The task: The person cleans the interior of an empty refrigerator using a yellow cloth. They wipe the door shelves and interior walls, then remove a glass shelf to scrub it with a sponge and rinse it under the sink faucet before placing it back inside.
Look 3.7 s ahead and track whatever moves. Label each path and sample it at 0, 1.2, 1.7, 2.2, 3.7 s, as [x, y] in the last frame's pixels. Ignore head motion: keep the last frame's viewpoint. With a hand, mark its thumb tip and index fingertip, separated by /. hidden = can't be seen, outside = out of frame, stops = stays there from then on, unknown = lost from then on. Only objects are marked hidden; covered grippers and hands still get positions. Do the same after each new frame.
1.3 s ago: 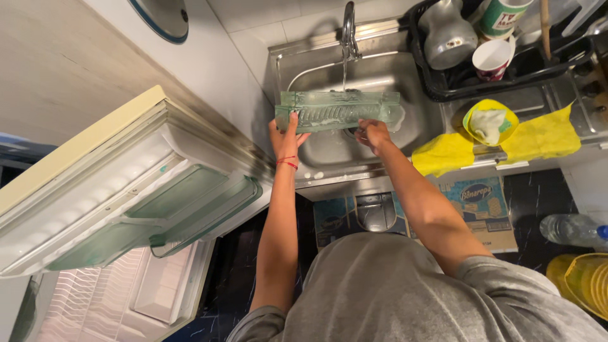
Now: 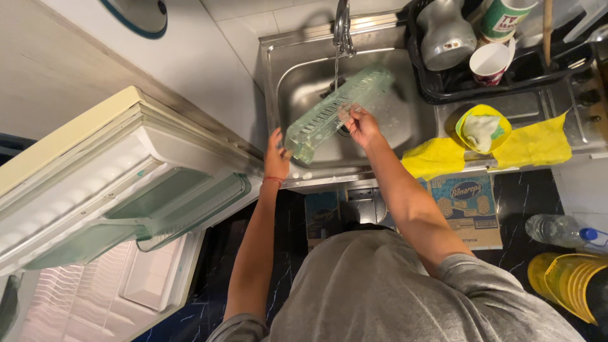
translucent green refrigerator door shelf: [339, 112] [330, 107] [316, 108] [309, 112] [344, 103]
left hand: [290, 151]/[278, 128] [292, 131]/[279, 130] [278, 133]/[270, 136] [276, 134]/[261, 138] [294, 95]/[294, 85]
right hand: [350, 108]/[352, 104] [342, 113]/[341, 109] [343, 105]/[333, 106] [344, 103]/[337, 103] [363, 119]/[368, 86]

